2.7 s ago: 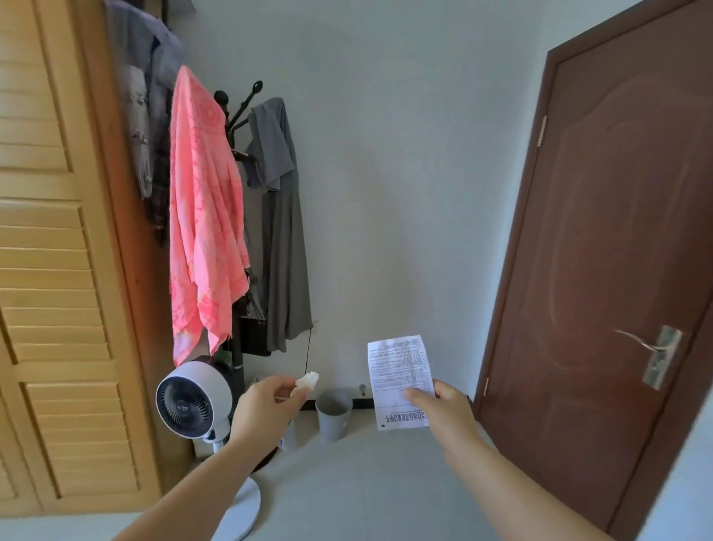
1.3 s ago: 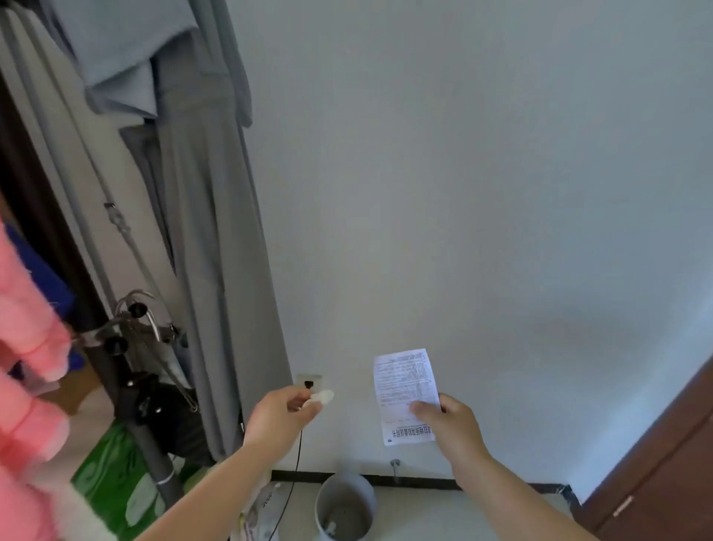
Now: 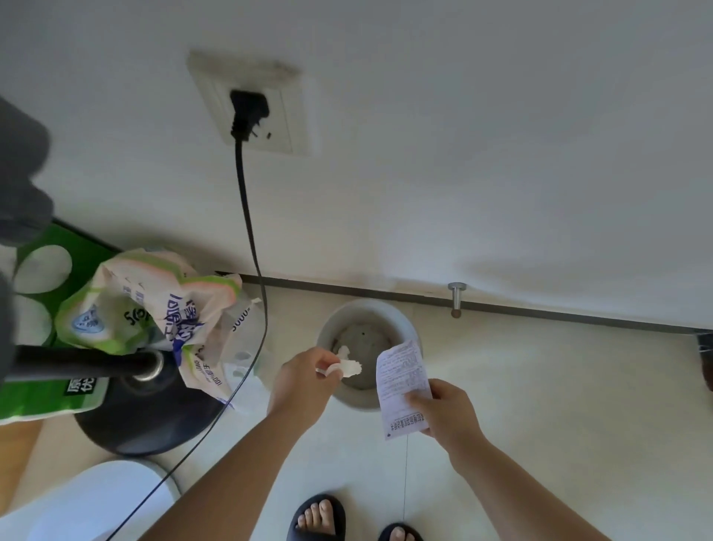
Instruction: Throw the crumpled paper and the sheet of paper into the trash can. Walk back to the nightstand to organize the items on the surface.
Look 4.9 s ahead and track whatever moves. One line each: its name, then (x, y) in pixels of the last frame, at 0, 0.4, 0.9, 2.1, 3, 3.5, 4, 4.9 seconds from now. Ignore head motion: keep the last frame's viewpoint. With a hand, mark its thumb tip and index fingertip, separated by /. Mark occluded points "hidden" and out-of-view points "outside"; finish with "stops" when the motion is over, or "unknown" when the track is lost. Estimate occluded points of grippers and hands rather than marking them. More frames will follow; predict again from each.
crumpled white paper: (346, 367) (344, 393) hidden hidden hidden hidden hidden hidden
printed sheet of paper: (403, 388) (362, 360) (362, 360) hidden hidden hidden hidden hidden
left hand: (338, 368)/(341, 364) (336, 356)/(331, 328) unknown
right hand: (412, 402)/(412, 405) (422, 371)/(436, 346) unknown

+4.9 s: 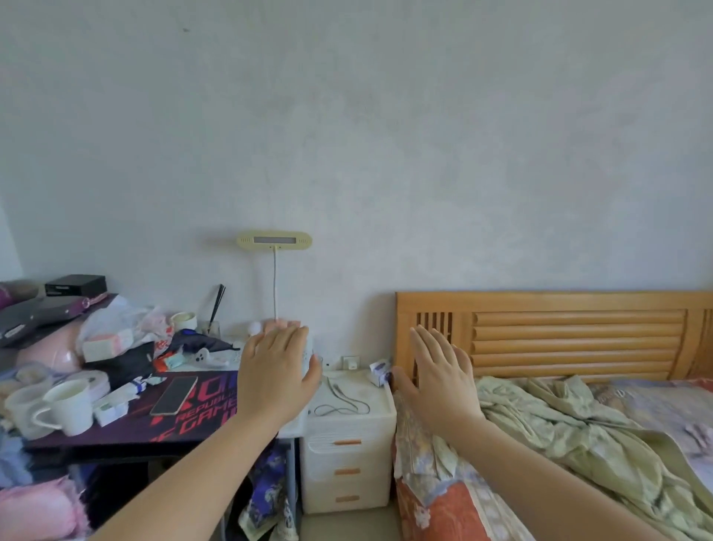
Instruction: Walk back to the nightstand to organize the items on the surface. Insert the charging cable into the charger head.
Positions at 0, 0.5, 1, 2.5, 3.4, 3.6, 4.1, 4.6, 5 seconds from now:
small translucent plastic box: hidden hidden (356, 329) (372, 395) (341, 342) (325, 328) (270, 345) (248, 348) (249, 351)
left hand: (312, 358)/(304, 336) (330, 301)/(323, 294) (330, 311)/(325, 305) (351, 392)/(342, 389) (334, 359)/(325, 353) (309, 341)/(301, 338) (256, 369)/(242, 370) stops
right hand: (396, 363)/(413, 323) (388, 304)/(397, 283) (361, 307)/(369, 295) (373, 394)/(369, 387) (342, 342)/(342, 336) (325, 330)/(324, 323) (269, 347)/(268, 340) (246, 350)/(249, 343) (247, 352)/(250, 345)

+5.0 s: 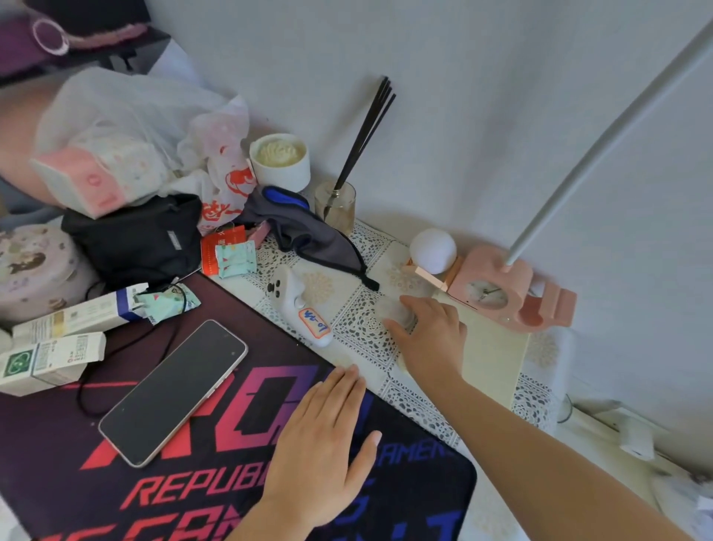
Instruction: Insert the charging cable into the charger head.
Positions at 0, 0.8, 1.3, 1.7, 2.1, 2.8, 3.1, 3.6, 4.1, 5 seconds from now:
left hand: (376, 431)/(359, 383) (401, 436)/(369, 386) (676, 539)/(646, 476) (590, 499)/(569, 451) (564, 484)/(544, 438) (573, 503)/(546, 462) (596, 489)/(571, 444) (640, 432)/(641, 447) (642, 439)/(621, 442) (637, 432)/(636, 443)
right hand: (388, 317)/(403, 294) (580, 433)/(596, 407) outside/(708, 527) (614, 516)/(625, 485) (567, 469)/(576, 461) (621, 480)/(625, 473) (645, 473)/(635, 474) (638, 467)/(632, 462) (640, 467)/(633, 461) (636, 457)/(626, 452)

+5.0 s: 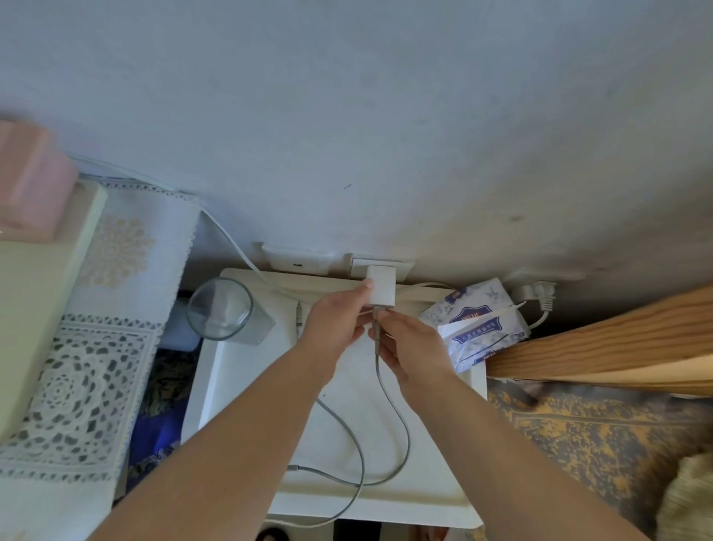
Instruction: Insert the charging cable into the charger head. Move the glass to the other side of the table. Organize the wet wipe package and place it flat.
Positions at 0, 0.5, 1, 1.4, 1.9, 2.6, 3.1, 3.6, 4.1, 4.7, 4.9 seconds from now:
gray charging cable: (362, 483) (355, 461) stops
clear drinking glass: (230, 312) (230, 312) (282, 322) (10, 266) outside outside outside outside stops
left hand: (371, 282)/(377, 294) (250, 377)/(256, 369) (246, 398)/(255, 387) (88, 352)/(184, 330) outside outside outside outside/(36, 452) (466, 353)/(451, 311) (483, 347)/(447, 312) (486, 355)/(453, 319)
right hand: (377, 311)/(370, 310) (235, 364)/(273, 285) (250, 368)/(283, 300) unknown

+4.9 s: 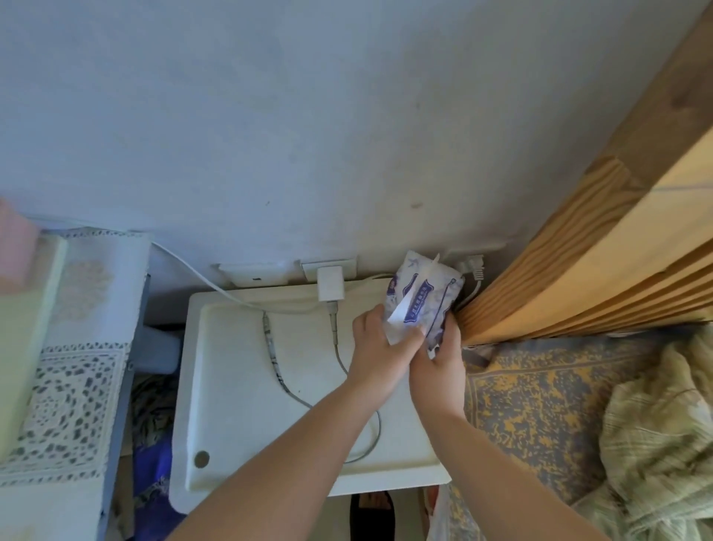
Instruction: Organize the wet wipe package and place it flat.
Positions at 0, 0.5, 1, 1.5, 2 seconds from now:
purple and white wet wipe package: (422, 299) (255, 324) (225, 356) (222, 343) (218, 344)
left hand: (423, 326)/(396, 301) (262, 359)/(221, 342) (235, 379)/(209, 368) (240, 369)/(206, 364) (222, 366)/(185, 355)
right hand: (415, 331)/(440, 304) (262, 363)/(276, 318) (239, 387)/(257, 346) (247, 377)/(242, 341) (238, 381)/(243, 336)

